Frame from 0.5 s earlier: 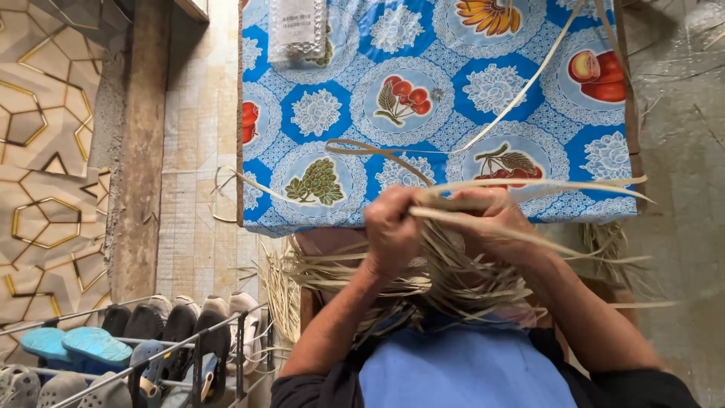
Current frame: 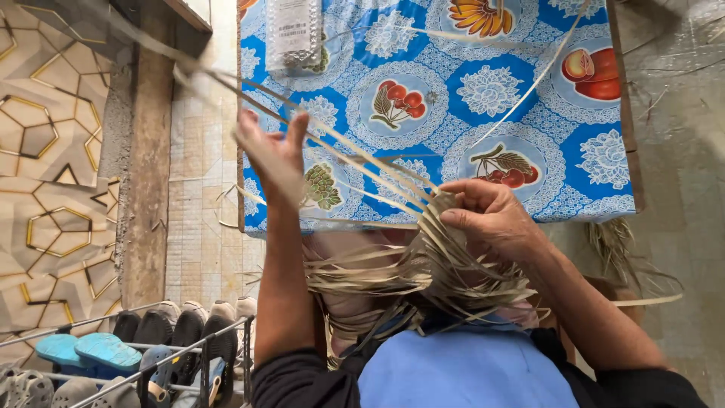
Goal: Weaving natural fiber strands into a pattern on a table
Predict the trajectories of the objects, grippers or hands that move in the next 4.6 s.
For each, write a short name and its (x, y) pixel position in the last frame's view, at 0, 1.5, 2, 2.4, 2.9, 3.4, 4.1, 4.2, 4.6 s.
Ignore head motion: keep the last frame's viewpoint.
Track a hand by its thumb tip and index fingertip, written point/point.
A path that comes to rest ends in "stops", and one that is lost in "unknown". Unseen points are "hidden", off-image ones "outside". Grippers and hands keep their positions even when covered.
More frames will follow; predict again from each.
left hand: (302, 110)/(249, 108) (373, 192)/(365, 184) (420, 165)/(416, 168) (420, 204)/(423, 209) (434, 192)/(429, 193) (434, 188)/(432, 185) (420, 169)/(388, 178) (417, 178)/(390, 196) (430, 176)/(419, 178)
right hand: (440, 214)/(439, 195) (434, 198)/(435, 191) (429, 202)/(433, 196) (433, 201)/(436, 190) (441, 217)/(441, 203) (438, 208)/(435, 197) stops

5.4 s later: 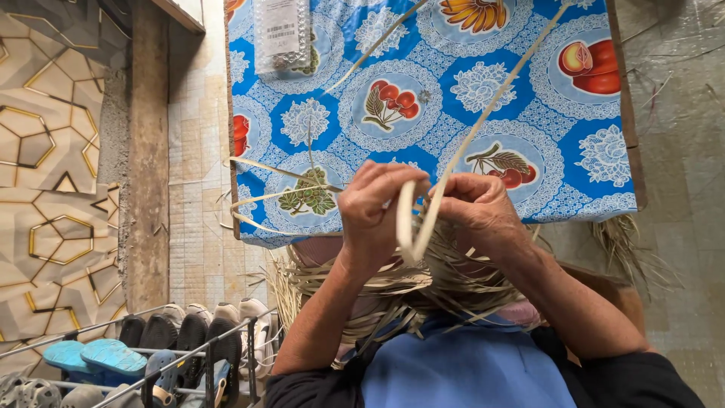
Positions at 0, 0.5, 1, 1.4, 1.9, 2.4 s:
left hand: (425, 180)/(429, 179) (424, 199)/(421, 194) (438, 199)/(432, 199) (432, 196)/(428, 200) (424, 189)/(417, 193) (438, 192)/(424, 205)
right hand: (421, 205)/(429, 198) (429, 202)/(433, 195) (437, 204)/(434, 199) (435, 211)/(433, 205) (432, 214)/(431, 206) (433, 198)/(434, 195)

